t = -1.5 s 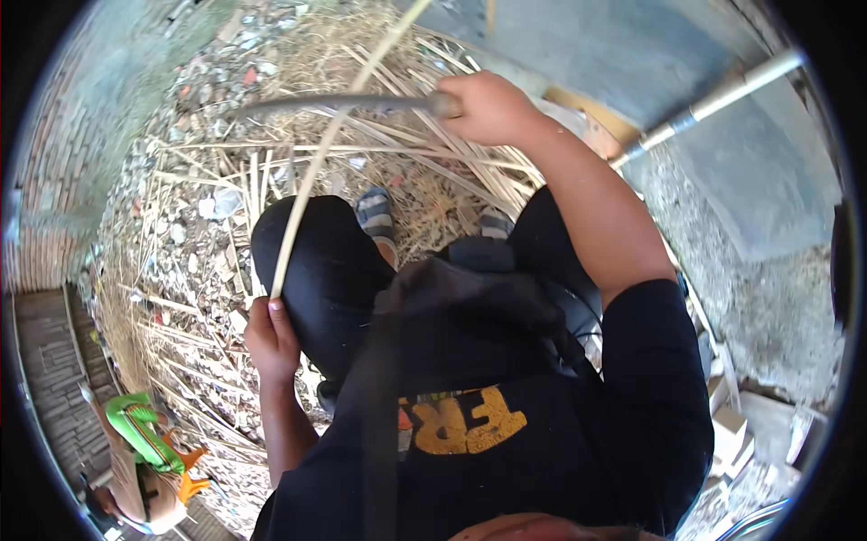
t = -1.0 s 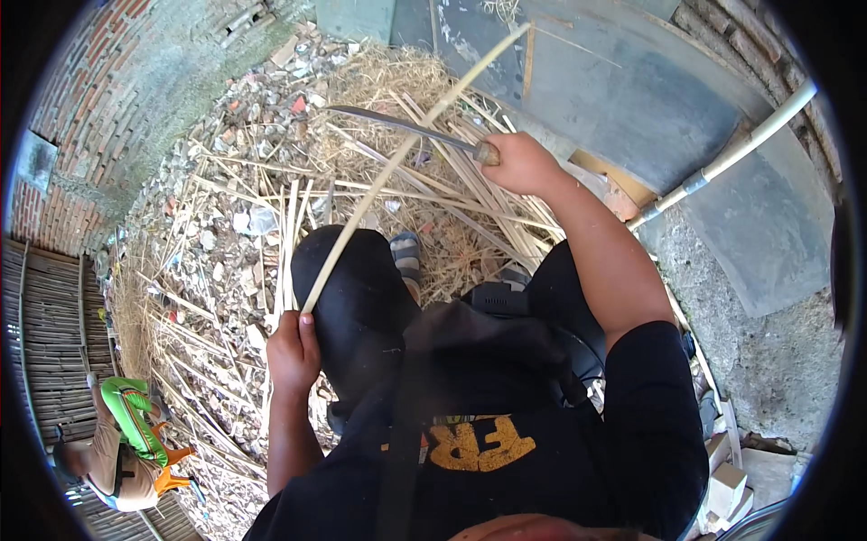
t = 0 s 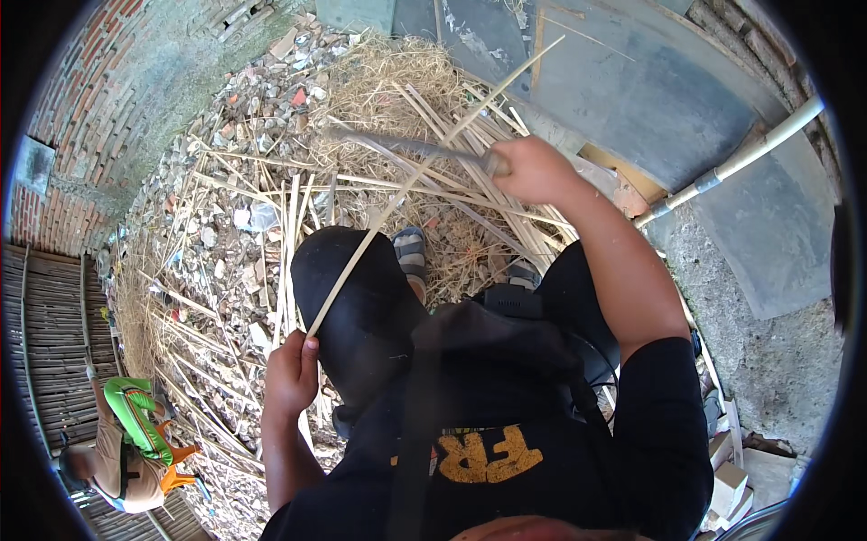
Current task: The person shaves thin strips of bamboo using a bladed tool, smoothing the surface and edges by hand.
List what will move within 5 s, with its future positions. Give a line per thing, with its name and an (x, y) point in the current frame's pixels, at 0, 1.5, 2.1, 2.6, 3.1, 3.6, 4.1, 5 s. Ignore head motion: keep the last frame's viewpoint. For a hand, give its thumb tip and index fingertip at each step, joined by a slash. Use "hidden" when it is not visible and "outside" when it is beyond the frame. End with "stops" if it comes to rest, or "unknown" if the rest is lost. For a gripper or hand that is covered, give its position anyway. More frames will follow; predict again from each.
machete with wooden handle: (425, 147) (425, 162) (409, 180) (416, 171) (404, 186) (390, 211) (440, 145) (419, 154)
long thin bamboo strip: (404, 191) (419, 198) (423, 184) (421, 190) (413, 184) (409, 197) (408, 197) (400, 177)
right hand: (496, 181)/(494, 164) (498, 186)/(497, 174) (489, 202)/(483, 183) (494, 190)/(493, 174) (484, 198)/(481, 186) (479, 215)/(472, 200) (499, 182)/(490, 166) (496, 186)/(498, 169)

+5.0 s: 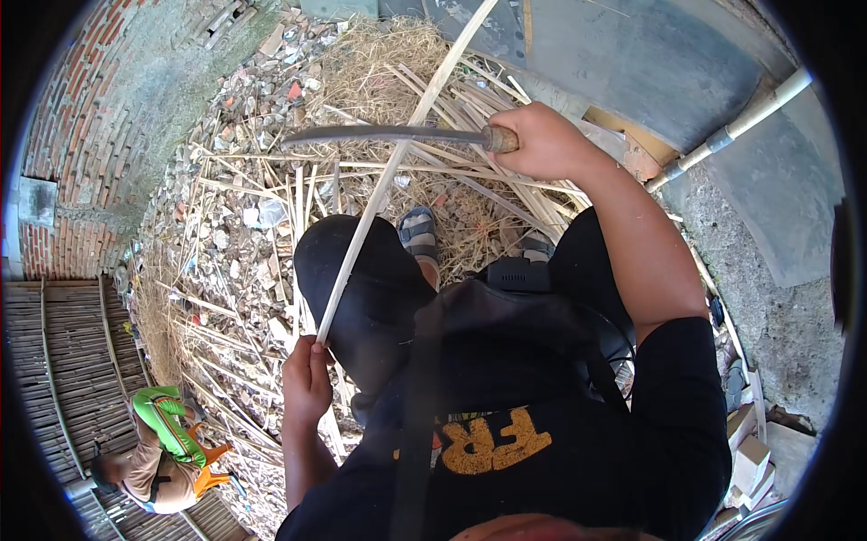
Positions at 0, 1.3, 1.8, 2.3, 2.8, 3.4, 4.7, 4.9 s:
machete with wooden handle: (412, 133) (422, 112) (412, 154) (394, 196) (392, 200) (391, 181) (400, 149) (395, 172)
long thin bamboo strip: (397, 158) (405, 160) (411, 159) (411, 155) (406, 150) (406, 144) (413, 135) (411, 137)
left hand: (314, 341)/(325, 348) (327, 329)/(328, 346) (326, 327)/(328, 345) (324, 326)/(324, 343) (324, 324)/(323, 342) stops
right hand: (495, 157)/(497, 140) (487, 147)/(486, 128) (485, 162)/(480, 143) (476, 185)/(471, 168) (474, 189)/(471, 167) (478, 184)/(473, 166) (480, 172)/(479, 155) (481, 180)/(479, 163)

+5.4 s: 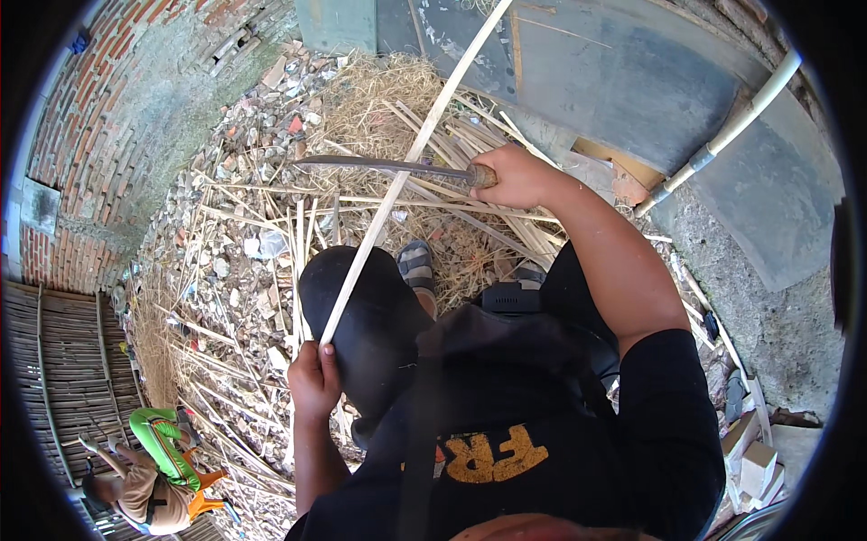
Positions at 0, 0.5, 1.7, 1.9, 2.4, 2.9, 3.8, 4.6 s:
machete with wooden handle: (404, 166) (404, 167) (404, 164) (404, 163) (405, 163) (417, 156) (442, 123) (424, 150)
long thin bamboo strip: (405, 169) (404, 172) (402, 175) (401, 175) (401, 176) (403, 176) (408, 186) (408, 190)
right hand: (481, 195)/(475, 179) (479, 196)/(476, 181) (475, 196)/(474, 179) (475, 196)/(476, 181) (478, 196)/(474, 181) (488, 188)/(489, 175) (498, 166)/(495, 150) (484, 186)/(480, 168)

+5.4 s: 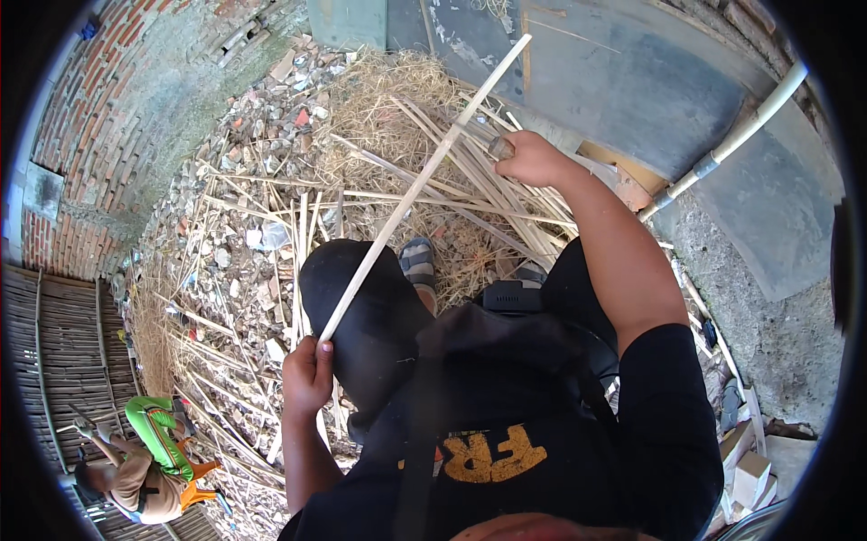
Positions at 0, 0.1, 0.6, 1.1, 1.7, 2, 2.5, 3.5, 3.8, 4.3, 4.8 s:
machete with wooden handle: (447, 128) (430, 141) (420, 151) (418, 150) (404, 203) (410, 146) (415, 196) (395, 221) (423, 155) (402, 211) (402, 197)
long thin bamboo strip: (415, 188) (419, 177) (410, 171) (407, 171) (403, 166) (400, 154) (407, 169) (402, 165) (397, 181) (398, 164) (394, 157)
right hand: (498, 168)/(498, 148) (490, 182)/(485, 166) (489, 186)/(485, 172) (482, 189)/(483, 173) (483, 209)/(481, 200) (485, 186)/(484, 174) (498, 203)/(493, 189) (475, 222)/(475, 209) (490, 189)/(494, 180) (477, 222)/(479, 212) (473, 214)/(478, 201)

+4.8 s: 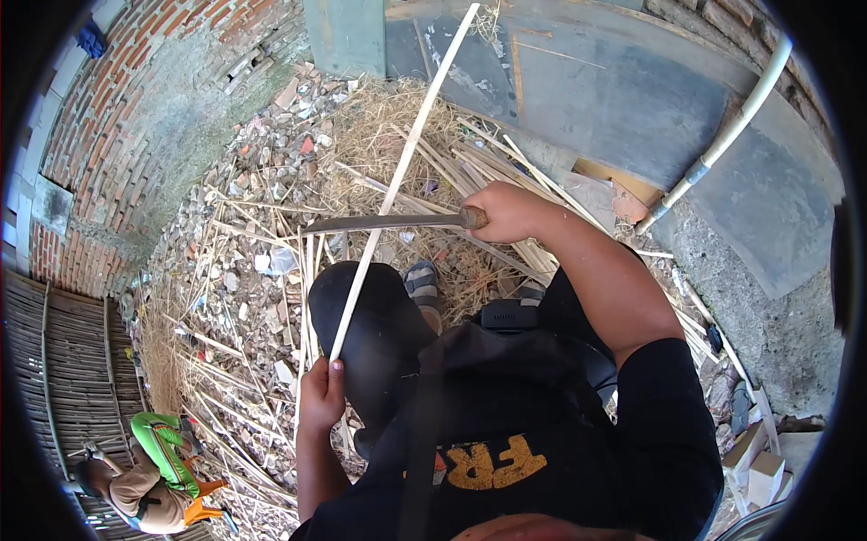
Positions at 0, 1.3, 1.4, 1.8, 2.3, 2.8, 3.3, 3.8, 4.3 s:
machete with wooden handle: (404, 220) (402, 220) (403, 220) (402, 220) (400, 220) (406, 218) (404, 194) (416, 176) (428, 162)
long thin bamboo strip: (396, 183) (390, 189) (390, 189) (388, 191) (386, 192) (389, 195) (383, 199) (388, 198) (399, 199)
right hand: (472, 236)/(476, 222) (470, 235)/(479, 222) (471, 235)/(478, 221) (471, 235)/(477, 220) (472, 233)/(474, 222) (480, 226)/(478, 214) (481, 221)/(480, 214) (483, 211)/(490, 199) (489, 198)/(488, 185)

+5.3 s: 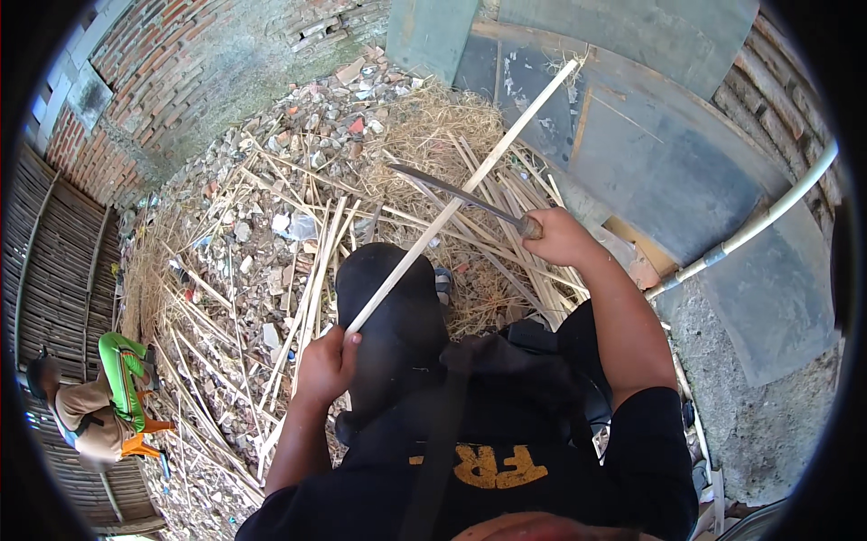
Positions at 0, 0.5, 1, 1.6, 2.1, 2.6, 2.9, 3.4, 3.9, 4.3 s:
machete with wooden handle: (469, 197) (466, 215) (457, 223) (447, 245) (460, 219) (487, 181) (451, 244) (451, 235) (472, 211) (455, 236)
long thin bamboo strip: (461, 196) (463, 205) (472, 215) (482, 223) stops
right hand: (523, 241)/(525, 226) (528, 242)/(534, 230) (521, 255)/(524, 243) (515, 259)/(518, 248) (525, 252)/(521, 245) (535, 229)/(534, 216) (519, 263)/(518, 254) (517, 260)/(516, 248) (525, 248)/(528, 237) (516, 263)/(519, 249)

